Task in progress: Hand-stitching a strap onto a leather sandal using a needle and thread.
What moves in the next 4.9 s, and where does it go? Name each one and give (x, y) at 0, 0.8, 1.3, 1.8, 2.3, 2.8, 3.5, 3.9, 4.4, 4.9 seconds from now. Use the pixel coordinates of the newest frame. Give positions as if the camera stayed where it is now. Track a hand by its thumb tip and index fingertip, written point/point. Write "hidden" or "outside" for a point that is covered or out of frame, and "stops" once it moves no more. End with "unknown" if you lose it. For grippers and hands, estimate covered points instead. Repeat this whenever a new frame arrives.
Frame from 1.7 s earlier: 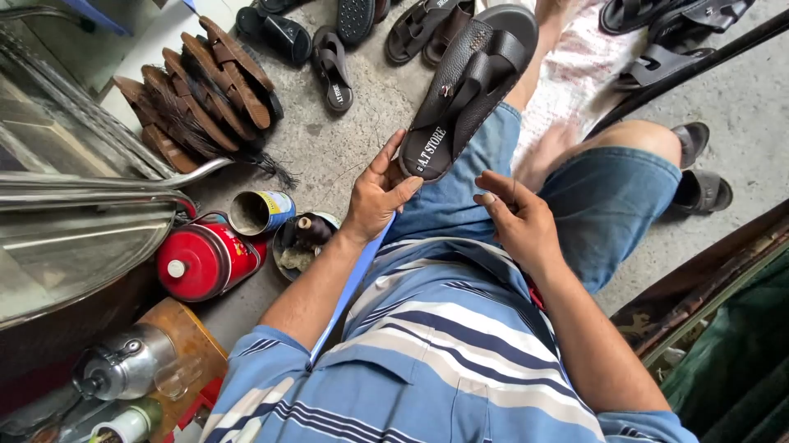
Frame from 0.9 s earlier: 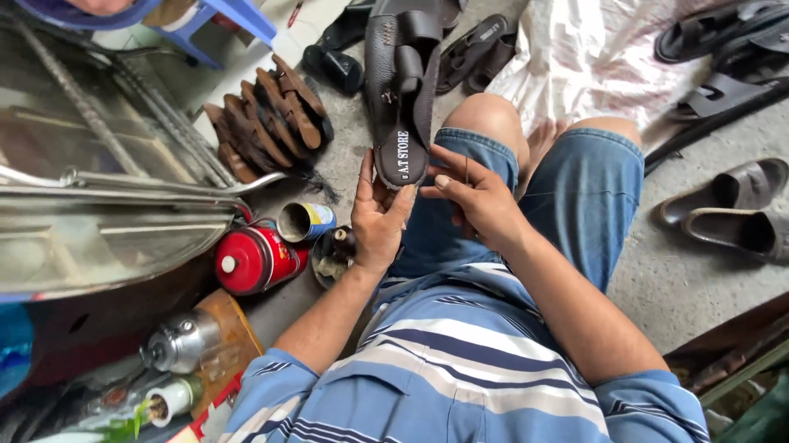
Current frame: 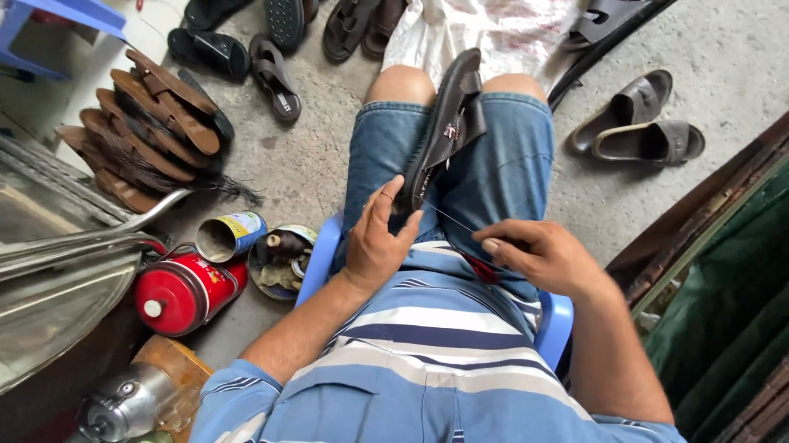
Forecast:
dark brown leather sandal with A.T STORE label: (444, 129) (461, 126) (458, 123) (458, 122) (450, 119) stops
stitching awl needle: (496, 239) (456, 201) (446, 196) (437, 192) (429, 188) (422, 193) (456, 183) (457, 191) (441, 199) (443, 196)
thin dark sewing thread: (451, 219) hidden hidden hidden hidden hidden (445, 204) (433, 199) (427, 209) (460, 193)
left hand: (420, 212)/(400, 174) (433, 225)/(434, 170) (429, 207)/(430, 162) (428, 209)/(430, 167) (425, 207)/(425, 165) (411, 210)/(416, 201) (425, 210)/(431, 174) (420, 193)/(423, 186) (417, 212)/(423, 208) (393, 205)/(401, 181)
right hand: (487, 244)/(475, 237) (475, 212)/(455, 200) (466, 195)/(439, 186) (467, 197)/(438, 190) (445, 198)/(435, 193) (441, 203)/(425, 195) (498, 203)/(462, 179) (450, 208)/(437, 157) (425, 217)/(432, 212) (546, 153)/(539, 134)

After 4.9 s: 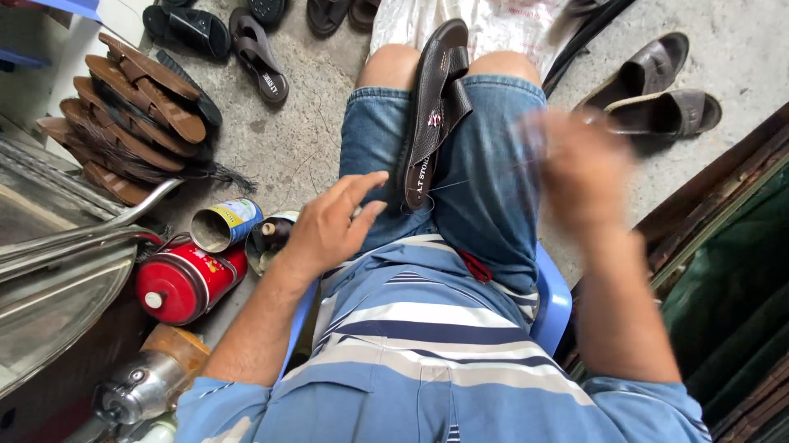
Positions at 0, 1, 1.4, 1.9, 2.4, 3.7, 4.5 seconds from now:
stitching awl needle: (433, 194) (438, 191) (423, 179) hidden hidden hidden (453, 180)
left hand: (379, 205)/(387, 179) (366, 190)/(379, 174) (391, 194)/(400, 158) (407, 197)/(410, 155) (416, 201)/(418, 158) (383, 194)/(415, 176) (422, 194)/(424, 185)
right hand: (546, 141)/(539, 121) (431, 207)/(419, 179) (449, 188)/(421, 177) (454, 187)/(419, 178) (452, 193)/(425, 185) (496, 196)/(464, 170) (436, 186)/(437, 184)

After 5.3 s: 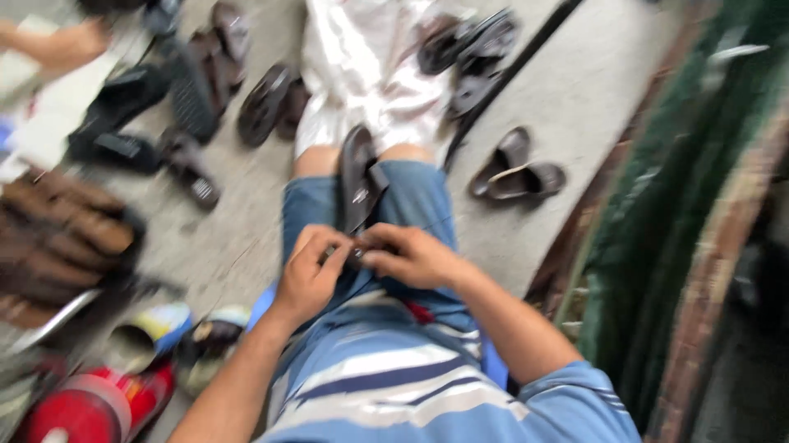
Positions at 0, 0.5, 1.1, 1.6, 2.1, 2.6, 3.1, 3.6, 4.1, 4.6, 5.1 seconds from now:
stitching awl needle: (377, 240) (373, 240) (368, 240) (355, 228) (368, 236) (350, 235) (348, 236) (346, 237) (344, 239) (351, 238) hidden
thin dark sewing thread: hidden (359, 260) (341, 253) hidden hidden hidden hidden hidden hidden hidden hidden
left hand: (341, 244)/(348, 243) (340, 260)/(344, 259) (316, 264)/(329, 256) (338, 271)/(325, 231) (251, 235)/(259, 233) (351, 268)/(334, 244) (348, 265)/(336, 243) (351, 267)/(341, 244) (310, 271)/(315, 264) (327, 254)/(351, 223) (362, 249)/(362, 224)
right hand: (363, 259)/(355, 250) (396, 235)/(388, 232) (368, 242)/(374, 238) (356, 231)/(355, 226) (376, 249)/(367, 231) (380, 242)/(352, 233) (380, 241)/(350, 231) (367, 240)/(352, 236) (365, 247)/(352, 241) (369, 253)/(351, 241) (410, 240)/(378, 222)

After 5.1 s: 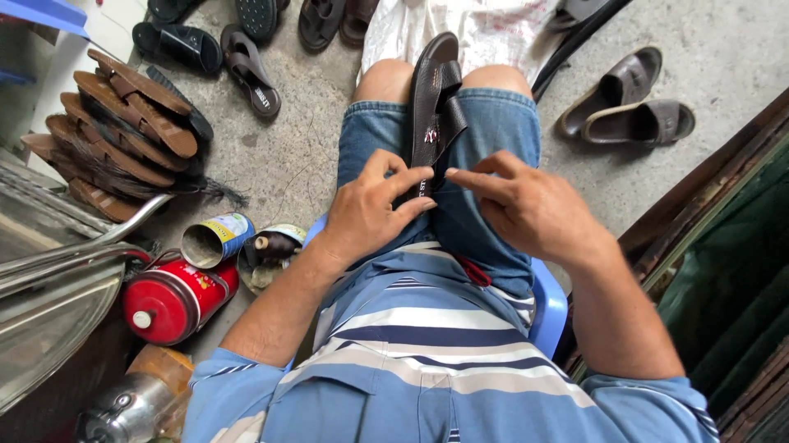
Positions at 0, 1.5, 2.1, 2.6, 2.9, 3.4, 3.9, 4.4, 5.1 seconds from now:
stitching awl needle: hidden (441, 179) (447, 210) (453, 238) hidden hidden hidden (410, 185) (431, 184)
thin dark sewing thread: hidden hidden hidden hidden hidden hidden hidden (385, 200) (410, 191)
left hand: (428, 204)/(433, 175) (375, 211)/(385, 204) (391, 206)/(397, 182) (300, 154)/(305, 165) (412, 219)/(398, 180) (407, 211)/(400, 183) (413, 217)/(410, 190) (359, 212)/(362, 208) (383, 194)/(419, 175)
right hand: (488, 203)/(452, 177) (438, 180)/(439, 177) (430, 181)/(424, 169) (456, 250)/(450, 223) (453, 193)/(430, 176) (447, 187)/(416, 177) (440, 191)/(421, 182) (434, 194)/(418, 186) (461, 205)/(431, 179)

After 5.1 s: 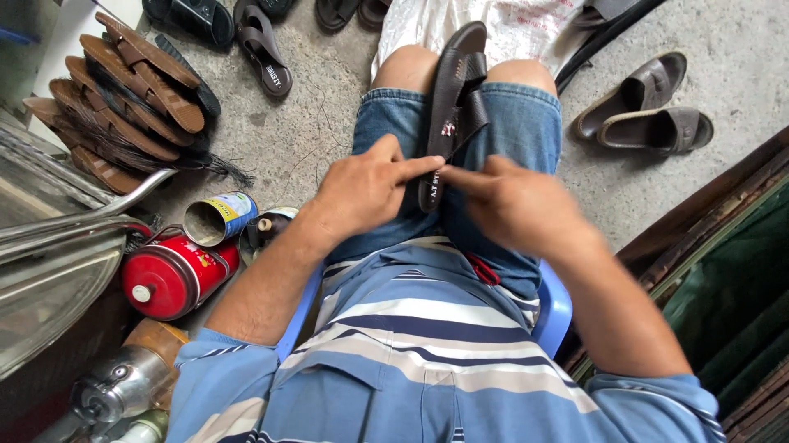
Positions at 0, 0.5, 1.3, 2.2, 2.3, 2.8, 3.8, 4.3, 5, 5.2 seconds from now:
dark brown leather sandal with A.T STORE label: (452, 117) (457, 117) (455, 120) (454, 117) (454, 123) (382, 78) (363, 103) (358, 101) (435, 159) (441, 172)
stitching awl needle: (449, 178) (467, 179) hidden (445, 172) (449, 174) (440, 183) (425, 200) hidden hidden hidden
thin dark sewing thread: (428, 184) (447, 178) hidden (519, 153) (519, 153) hidden hidden hidden hidden hidden
small red-handled cutters: (485, 269) (485, 269) (485, 269) (485, 269) (485, 269) (485, 269) (476, 258) (471, 252) (486, 265) (490, 271)
left hand: (399, 184)/(437, 167) (439, 181)/(442, 172) (401, 203)/(411, 177) (397, 186)/(410, 165) (398, 188)/(407, 164) (364, 184)/(344, 131) (358, 200)/(331, 145) (361, 202)/(330, 148) (417, 197)/(425, 139) (416, 198)/(422, 148)
right hand: (478, 202)/(449, 172) (463, 200)/(458, 149) outside/(757, 134) (448, 173)/(442, 164) (449, 173)/(443, 165) (467, 177)/(465, 144) (419, 205)/(402, 160) (470, 266)/(469, 248) (485, 288)/(487, 254) (484, 287)/(481, 257)

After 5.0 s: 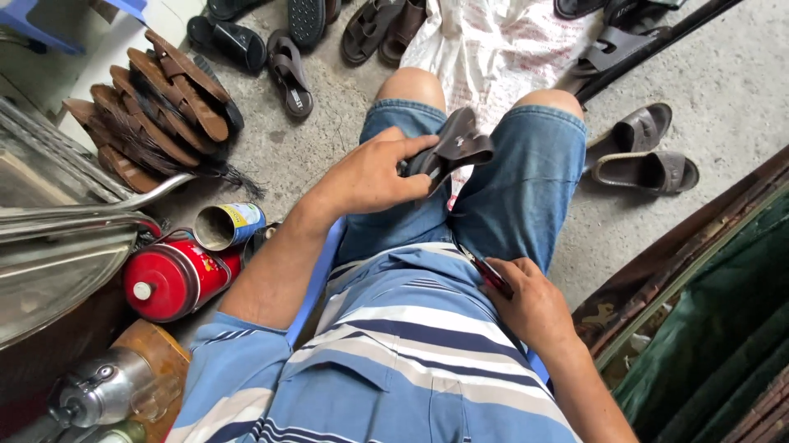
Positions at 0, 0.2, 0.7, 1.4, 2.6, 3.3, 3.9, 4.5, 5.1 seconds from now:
dark brown leather sandal with A.T STORE label: (449, 150) (453, 163) (474, 176) (474, 176) (474, 176) (485, 183) (473, 190) (486, 157) (484, 157)
stitching awl needle: hidden hidden hidden hidden hidden hidden (463, 256) (471, 202) (464, 204)
small red-handled cutters: (487, 271) (490, 276) (523, 251) (536, 235) (522, 274) (539, 296) (553, 314) stops
left hand: (430, 189)/(438, 142) (428, 191)/(435, 151) (395, 203)/(380, 188) (473, 221)/(477, 215) (387, 168)/(375, 165) (459, 255)/(462, 187) (447, 241)/(447, 187) (446, 226)/(455, 185) (448, 225)/(458, 181)
right hand: (485, 292)/(488, 260) (484, 290)/(482, 262) (533, 274)/(528, 243) (532, 246)/(528, 216) (510, 285)/(508, 260) (465, 227)/(469, 203) (464, 261)/(462, 250) (494, 218)/(476, 204) (491, 222)/(466, 203)

